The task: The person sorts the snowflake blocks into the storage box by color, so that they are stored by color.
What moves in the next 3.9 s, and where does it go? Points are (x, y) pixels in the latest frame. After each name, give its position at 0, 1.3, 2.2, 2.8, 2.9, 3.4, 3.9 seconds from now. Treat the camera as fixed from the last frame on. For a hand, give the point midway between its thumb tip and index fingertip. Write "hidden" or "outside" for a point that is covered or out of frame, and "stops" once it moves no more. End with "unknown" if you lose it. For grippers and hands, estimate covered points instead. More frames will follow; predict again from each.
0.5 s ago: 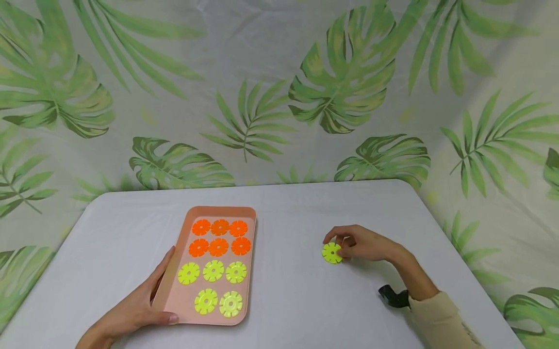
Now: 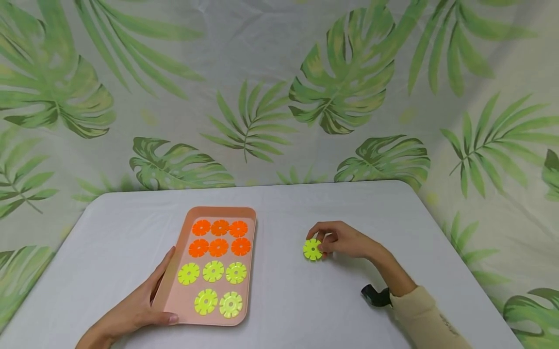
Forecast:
yellow-green snowflake block: (313, 250) (258, 247) (216, 266) (187, 287) (183, 290) (178, 300) (178, 303)
right hand: (317, 244) (265, 242) (224, 260) (196, 281) (192, 284) (186, 292) (188, 289)

